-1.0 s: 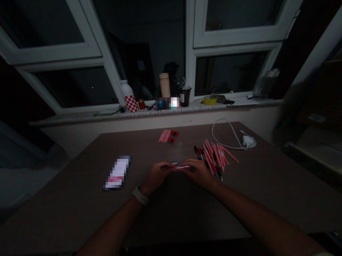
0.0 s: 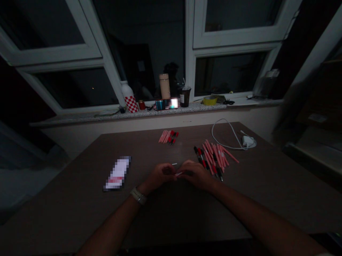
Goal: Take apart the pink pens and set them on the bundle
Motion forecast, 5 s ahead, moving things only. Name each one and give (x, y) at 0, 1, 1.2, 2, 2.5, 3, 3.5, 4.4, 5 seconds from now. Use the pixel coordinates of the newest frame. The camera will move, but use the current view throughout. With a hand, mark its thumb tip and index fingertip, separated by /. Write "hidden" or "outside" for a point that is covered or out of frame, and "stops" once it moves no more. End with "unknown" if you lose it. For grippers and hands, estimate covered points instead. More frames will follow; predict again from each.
pink pen: (181, 174) (191, 156) (190, 155) (192, 153) (191, 154) (186, 162) (184, 164) (175, 169) (176, 167)
left hand: (177, 180)/(174, 174) (171, 161)/(170, 164) (169, 165)/(169, 162) (166, 164)/(166, 165) (167, 163)/(166, 164) (169, 162)/(169, 161) (173, 165)/(173, 164) (176, 170)/(175, 168) (176, 169)/(178, 167)
right hand: (179, 177)/(176, 175) (190, 156)/(191, 155) (189, 157)/(188, 156) (191, 154)/(191, 153) (188, 157)/(188, 156) (184, 163)/(185, 161) (184, 166)/(182, 165) (181, 170)/(177, 170) (181, 168)/(179, 170)

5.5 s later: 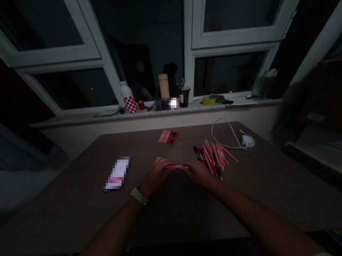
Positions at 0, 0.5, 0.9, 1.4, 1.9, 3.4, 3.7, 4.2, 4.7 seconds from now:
right hand: (181, 169)/(180, 168) (181, 170)/(180, 167) (182, 169)/(181, 170) (182, 168)/(183, 171) (182, 171)/(181, 168) (183, 168)/(185, 175) (188, 156)/(180, 161) (193, 150)/(184, 157) (186, 156)/(184, 159)

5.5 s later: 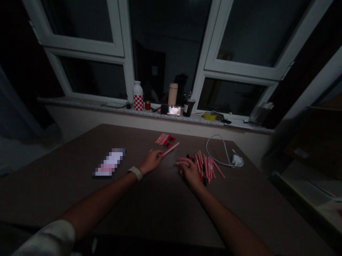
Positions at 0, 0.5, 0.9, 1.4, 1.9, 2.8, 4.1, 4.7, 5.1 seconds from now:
black pen barrel: (188, 156) (188, 156) (188, 156) (188, 162) (187, 163) (169, 158) (182, 159) stops
black pen tip section: hidden hidden hidden hidden hidden (175, 181) (173, 166) (174, 168) (170, 167)
left hand: (165, 155)/(165, 155) (171, 147)/(169, 149) unknown
right hand: (180, 162)/(180, 160) (180, 164)/(179, 161) (178, 166)/(177, 163) (172, 177)/(170, 179) (172, 176)/(170, 178) (170, 170)/(166, 176) (177, 162)/(176, 169) (178, 161)/(178, 171) (178, 162)/(177, 167)

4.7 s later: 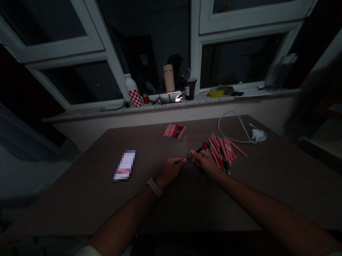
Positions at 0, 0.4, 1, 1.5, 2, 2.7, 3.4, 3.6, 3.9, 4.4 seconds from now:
black pen barrel: (199, 150) (199, 149) (200, 149) (201, 148) (201, 150) (202, 150) (202, 149) (202, 150) (202, 150) (205, 147)
black pen tip section: (189, 159) (185, 158) (186, 155) (187, 155) (188, 156) (186, 155) (184, 156) (184, 155) (182, 155) (178, 152)
left hand: (186, 159)/(186, 167) (183, 155)/(187, 163) (185, 157)/(184, 157) (185, 156)/(186, 161) (186, 157)/(186, 159) (183, 155)/(183, 160) (181, 153)/(183, 162) (184, 157)/(183, 156) (179, 152)/(181, 161) (178, 151)/(176, 154)
right hand: (192, 150)/(194, 159) (192, 151)/(192, 156) (194, 148)/(194, 154) (195, 148)/(193, 153) (192, 150)/(194, 153) (191, 151)/(191, 153) (190, 151)/(191, 153) (191, 151)/(191, 152) (191, 150)/(191, 152) (197, 147)/(196, 149)

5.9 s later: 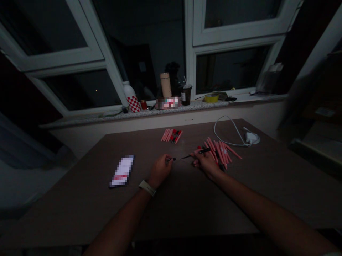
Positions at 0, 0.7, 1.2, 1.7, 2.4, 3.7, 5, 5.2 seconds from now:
black pen barrel: (202, 151) (202, 152) (203, 151) (202, 150) (200, 151) (192, 154) (190, 162) (191, 160)
black pen tip section: (172, 159) (173, 161) (173, 161) (173, 161) (173, 161) (173, 162) (178, 163) (180, 162)
left hand: (173, 160)/(171, 159) (175, 165)/(175, 160) (175, 165)/(175, 160) (175, 164)/(175, 160) (175, 164)/(175, 160) (173, 163)/(175, 159) (181, 164)/(181, 164) (180, 164)/(182, 163)
right hand: (194, 152)/(196, 152) (194, 152)/(195, 152) (198, 149)/(197, 149) (197, 149)/(196, 149) (194, 151)/(192, 153) (189, 158)/(190, 156) (190, 164)/(187, 164) (190, 162)/(188, 160)

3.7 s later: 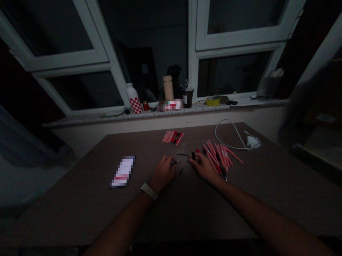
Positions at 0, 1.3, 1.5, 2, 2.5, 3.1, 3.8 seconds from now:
black pen barrel: (193, 156) (190, 165) (192, 162) (194, 162) (195, 162) (195, 164) (194, 165)
black pen tip section: (174, 164) (179, 165) (181, 164) (180, 164) (179, 163) (179, 166) (178, 166)
left hand: (174, 165)/(176, 161) (182, 167)/(182, 166) (181, 166)/(183, 165) (181, 165)/(183, 164) (180, 164)/(182, 163) (182, 166)/(183, 164) (183, 166)/(182, 166)
right hand: (190, 160)/(191, 158) (191, 167)/(188, 166) (191, 164)/(189, 163) (188, 162)/(187, 161) (187, 163)/(186, 161) (186, 165)/(185, 164) (185, 165)/(186, 169)

